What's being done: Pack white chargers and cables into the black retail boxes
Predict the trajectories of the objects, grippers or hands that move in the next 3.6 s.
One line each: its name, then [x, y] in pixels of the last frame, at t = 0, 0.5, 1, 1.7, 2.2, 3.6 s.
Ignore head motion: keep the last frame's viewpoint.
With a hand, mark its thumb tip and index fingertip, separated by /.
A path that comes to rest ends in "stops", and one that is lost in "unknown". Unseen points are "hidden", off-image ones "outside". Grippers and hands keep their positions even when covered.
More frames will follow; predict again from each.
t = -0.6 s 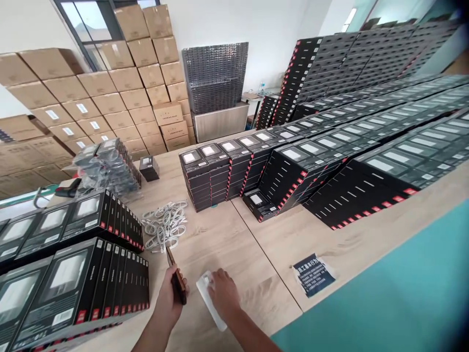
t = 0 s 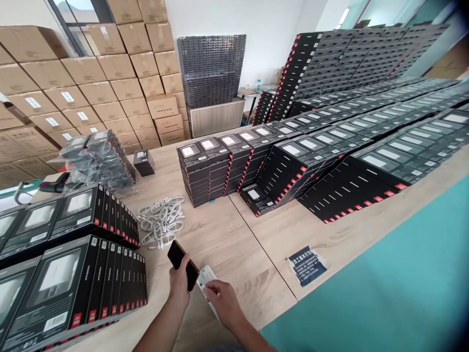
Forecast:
black smartphone: [183, 264] [186, 268] [190, 268] [194, 283] hidden hidden
short white power bank cable: hidden hidden hidden [210, 344] outside outside
left hand: [190, 253]/[189, 261] [193, 259]/[190, 264] [198, 262]/[188, 264] [192, 271]/[189, 275] unknown
right hand: [207, 288]/[204, 297] [206, 292]/[203, 298] [213, 294]/[209, 296] [211, 287]/[214, 283] [209, 275]/[209, 268] [202, 274]/[195, 269]

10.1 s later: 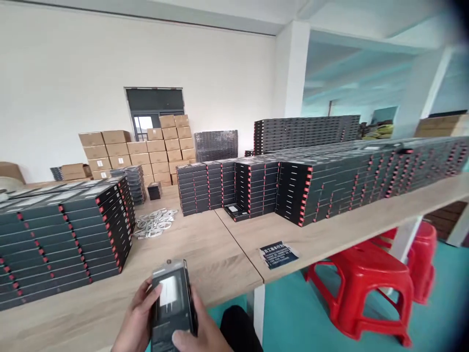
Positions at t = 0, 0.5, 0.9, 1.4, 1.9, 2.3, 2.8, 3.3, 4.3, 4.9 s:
black retail box: [173, 305] [179, 246] [165, 264] [160, 256] [151, 253] [103, 286] [116, 262] stops
clear plastic tray with white charger: hidden hidden hidden hidden hidden [176, 239] [194, 234] [194, 232] [190, 230] [190, 230]
coiled white charging cable: hidden hidden hidden hidden hidden hidden [152, 224] [153, 214] [186, 221] [185, 221]
left hand: [160, 279]/[162, 273] [188, 256]/[174, 227] [173, 277]/[184, 242] [163, 272]/[171, 237] [155, 261]/[164, 234] [105, 299]/[108, 267] [164, 228]/[164, 225] [155, 215]/[154, 217] [184, 224]/[187, 232] [183, 223]/[187, 231]
right hand: [178, 328]/[193, 275] [194, 274]/[195, 247] unknown

